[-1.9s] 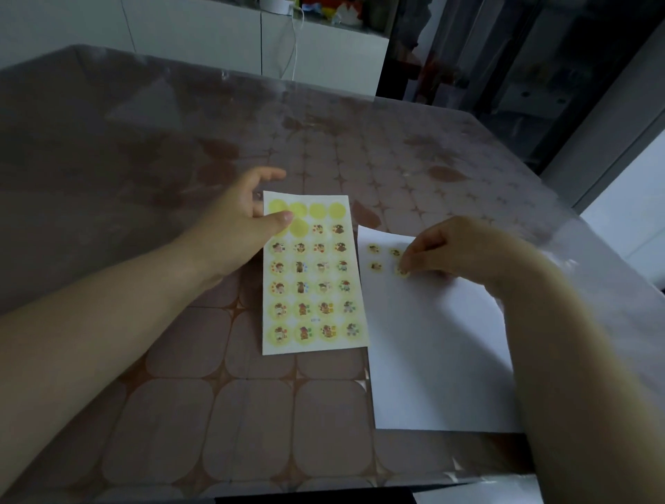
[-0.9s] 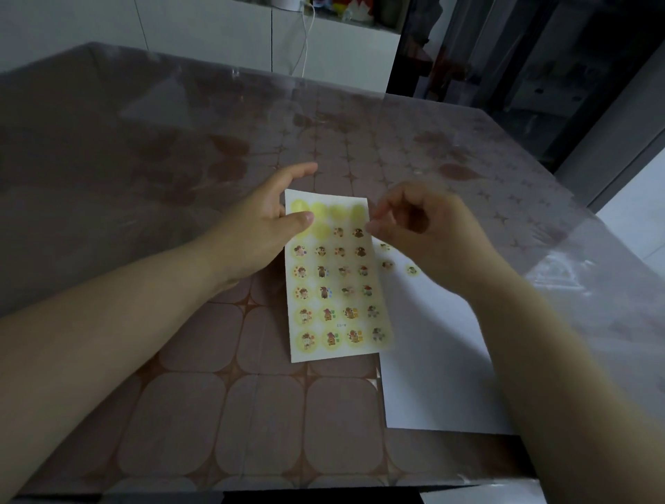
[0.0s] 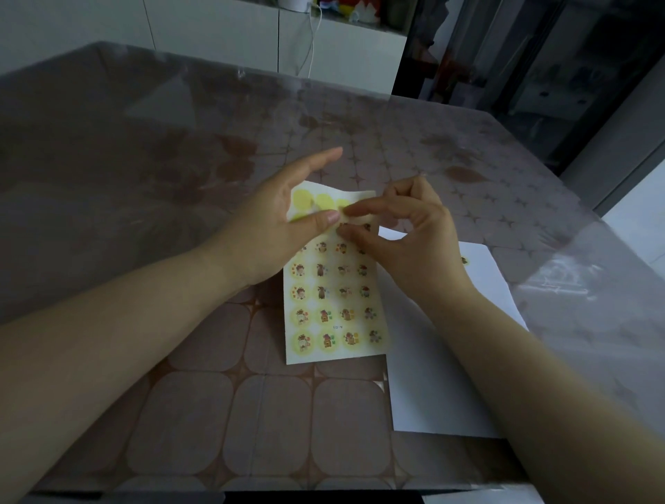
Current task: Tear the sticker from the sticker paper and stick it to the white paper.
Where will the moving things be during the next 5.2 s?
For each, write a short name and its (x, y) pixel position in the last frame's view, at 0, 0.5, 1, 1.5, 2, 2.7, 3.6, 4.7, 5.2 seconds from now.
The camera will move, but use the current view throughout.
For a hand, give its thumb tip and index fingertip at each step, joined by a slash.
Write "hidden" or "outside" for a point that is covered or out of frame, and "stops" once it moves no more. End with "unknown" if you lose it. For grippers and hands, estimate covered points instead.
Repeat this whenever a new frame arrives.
yellow sticker sheet: (332, 271) (339, 268) (340, 262) (329, 278) (327, 278) (328, 279) (334, 276) (329, 301) (336, 294)
round cartoon sticker: (343, 224) (345, 219) (347, 214) (355, 226) (446, 277) (442, 278) hidden hidden hidden
round cartoon sticker: (366, 228) (364, 231) (363, 235) (361, 238) (359, 237) (359, 239) (365, 230) (343, 248) (341, 238)
round cartoon sticker: (301, 248) (305, 245) (302, 250) (298, 254) (297, 254) (298, 255) (299, 250) (287, 291) (295, 290)
left hand: (339, 211)/(343, 148) (343, 208)/(340, 141) (343, 204)/(340, 140) (335, 217)/(338, 162) (330, 215)/(337, 170) (333, 218)/(337, 161) (336, 218)/(348, 182) (339, 223)/(334, 212) (334, 216)/(344, 193)
right hand: (334, 223)/(342, 199) (337, 216)/(352, 200) (342, 208)/(350, 188) (352, 226)/(357, 218) (434, 273)/(437, 269) (417, 238)/(438, 234) (358, 237)/(360, 218) (339, 252)/(355, 231) (338, 237)/(338, 212)

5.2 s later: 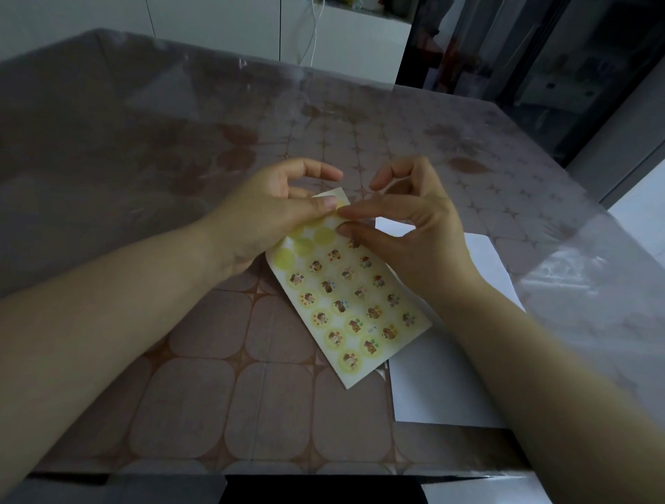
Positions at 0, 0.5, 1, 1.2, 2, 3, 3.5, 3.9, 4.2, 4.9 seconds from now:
yellow sticker sheet: (338, 283) (337, 282) (340, 276) (338, 277) (344, 275) (344, 278) (339, 272) (344, 264) stops
round cartoon sticker: (344, 227) (341, 223) (346, 217) (344, 219) (346, 224) (347, 217) (345, 215) stops
round cartoon sticker: (297, 280) (294, 278) (299, 269) (295, 271) (303, 275) (300, 279) (296, 270) (302, 264) (300, 269) (307, 271)
left hand: (337, 205)/(347, 181) (335, 203)/(344, 180) (344, 190)/(343, 149) (333, 193)/(337, 152) (340, 239)/(346, 159) (343, 237)/(352, 155) (342, 230)/(352, 142) (355, 233)/(351, 127) (355, 198)/(356, 121) (342, 194)/(350, 117)
right hand: (341, 225)/(341, 200) (338, 221)/(340, 204) (349, 216)/(345, 201) (344, 222)/(341, 211) (342, 228)/(341, 205) (363, 224)/(374, 199) (354, 220)/(361, 210) (351, 206)/(356, 184) (344, 212)/(349, 198) (343, 216)/(348, 206)

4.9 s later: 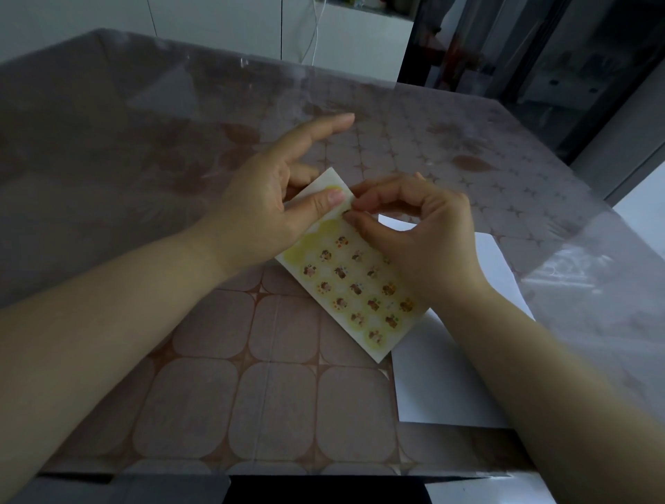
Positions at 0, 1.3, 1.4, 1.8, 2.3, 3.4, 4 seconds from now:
yellow sticker sheet: (349, 266) (347, 283) (344, 285) (345, 295) (353, 288) (352, 297) (353, 298)
round cartoon sticker: (350, 210) (344, 223) (344, 225) (345, 234) (354, 226) (349, 238) (347, 237)
round cartoon sticker: (310, 270) (304, 287) (302, 289) (301, 295) (315, 291) (313, 300) (317, 307)
left hand: (345, 193)/(353, 115) (336, 203)/(344, 139) (336, 207)/(347, 143) (341, 218)/(348, 156) (355, 231)/(349, 164) (354, 251)/(362, 196) (345, 226)/(347, 214)
right hand: (346, 215)/(351, 205) (339, 221)/(336, 200) (339, 224)/(334, 205) (344, 238)/(347, 223) (345, 222)/(344, 215) (345, 246)/(345, 230) (346, 233)/(349, 220)

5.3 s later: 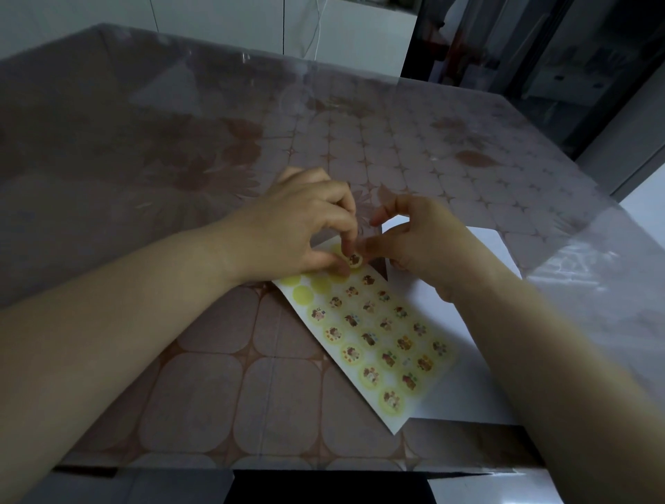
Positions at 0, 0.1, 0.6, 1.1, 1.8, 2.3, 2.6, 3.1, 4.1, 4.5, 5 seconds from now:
yellow sticker sheet: (361, 317) (360, 317) (360, 317) (348, 320) (340, 320) stops
round cartoon sticker: (354, 259) (355, 259) (356, 250) (346, 260) (346, 257) (345, 261) (347, 260) (341, 257) (368, 210) (359, 216) (346, 209)
round cartoon sticker: (318, 314) (319, 314) (317, 314) (301, 310) (295, 308) stops
left hand: (362, 272)/(354, 255) (363, 271)/(353, 256) (357, 251)/(355, 255) (354, 249)/(350, 250) (342, 273)/(359, 230) (342, 273)/(356, 233) (341, 274)/(358, 235) (345, 273)/(379, 219) (357, 195)/(362, 233) (361, 217)/(352, 226) (348, 209)/(343, 216)
right hand: (351, 244)/(369, 222) (352, 245)/(367, 223) (356, 236)/(354, 241) (338, 260)/(344, 254) (341, 256)/(342, 255) (344, 261)/(336, 255) (349, 261)/(342, 256) (343, 256)/(338, 261) (370, 195)/(397, 188) (375, 198)/(384, 195) (371, 210)/(372, 185)

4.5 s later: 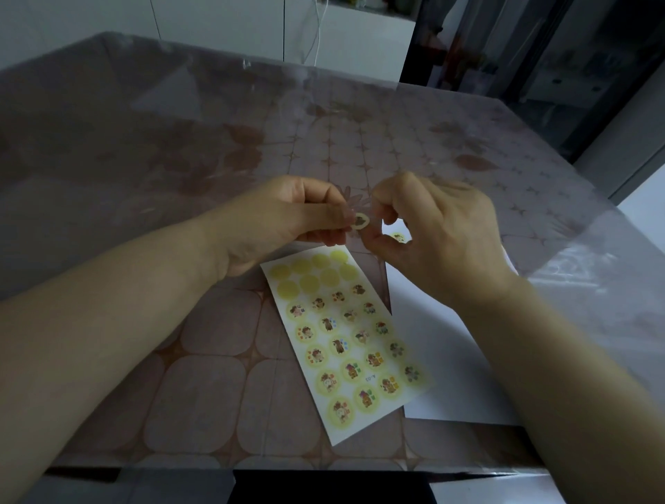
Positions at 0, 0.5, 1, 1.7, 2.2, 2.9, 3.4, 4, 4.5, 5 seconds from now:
yellow sticker sheet: (341, 326) (341, 326) (341, 326) (339, 325) (338, 324) (344, 301) (338, 287) (371, 250) (365, 251) (362, 252)
round cartoon sticker: (359, 221) (347, 215) (354, 237) (484, 259) (477, 264) stops
round cartoon sticker: (297, 311) (297, 311) (297, 311) (297, 310) (296, 310) (302, 288) (304, 267) (335, 231) (335, 220) (335, 218)
left hand: (361, 223)/(353, 231) (348, 214)/(344, 221) (352, 234)/(348, 237) (352, 247)/(351, 236) (332, 298)/(344, 241) (336, 275)/(358, 196) (316, 170)/(296, 172) (322, 213)/(293, 146) (330, 208)/(325, 147) (331, 204)/(321, 166)
right hand: (375, 203)/(383, 201) (371, 215)/(372, 191) (348, 227)/(351, 228) (473, 261)/(476, 259) (465, 263)/(478, 265) (345, 262)/(332, 210) (323, 269)/(319, 199) (370, 199)/(406, 155) (341, 214)/(341, 200) (338, 208)/(340, 196)

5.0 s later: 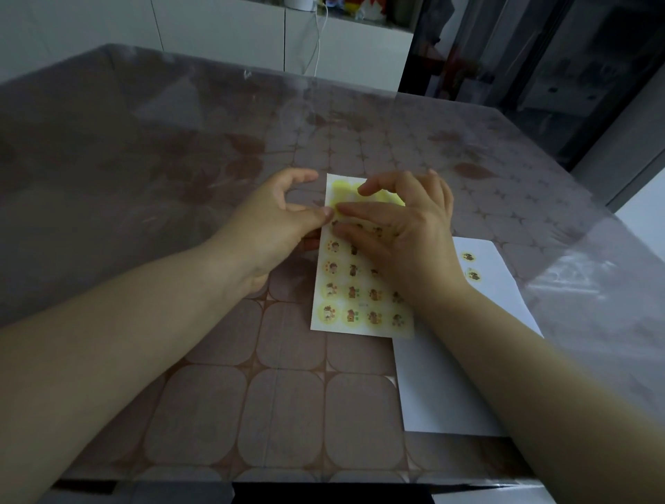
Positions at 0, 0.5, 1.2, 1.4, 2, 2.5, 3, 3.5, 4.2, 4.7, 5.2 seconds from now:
yellow sticker sheet: (363, 258) (366, 252) (369, 244) (368, 242) (325, 220) (334, 230) (344, 235) (347, 249) (349, 241) (349, 240) (339, 250)
round cartoon sticker: (336, 224) (338, 225) (341, 217) (341, 217) (428, 256) (404, 281) (404, 285) hidden hidden hidden hidden
left hand: (332, 210)/(322, 173) (336, 211)/(324, 167) (339, 201)/(326, 143) (338, 200)/(325, 144) (295, 178)/(281, 139) (302, 189)/(294, 152) (311, 195)/(312, 152) (334, 204)/(347, 156) (333, 202)/(333, 157) (334, 201)/(330, 151) (334, 203)/(312, 153)
right hand: (339, 215)/(341, 203) (340, 213)/(338, 205) (342, 208)/(346, 204) (340, 209)/(344, 205) (418, 256)/(418, 251) (391, 279)/(399, 278) (381, 224)/(399, 223) (340, 210)/(346, 190) (341, 212)/(344, 195) (338, 212)/(339, 209) (334, 220)/(335, 203)

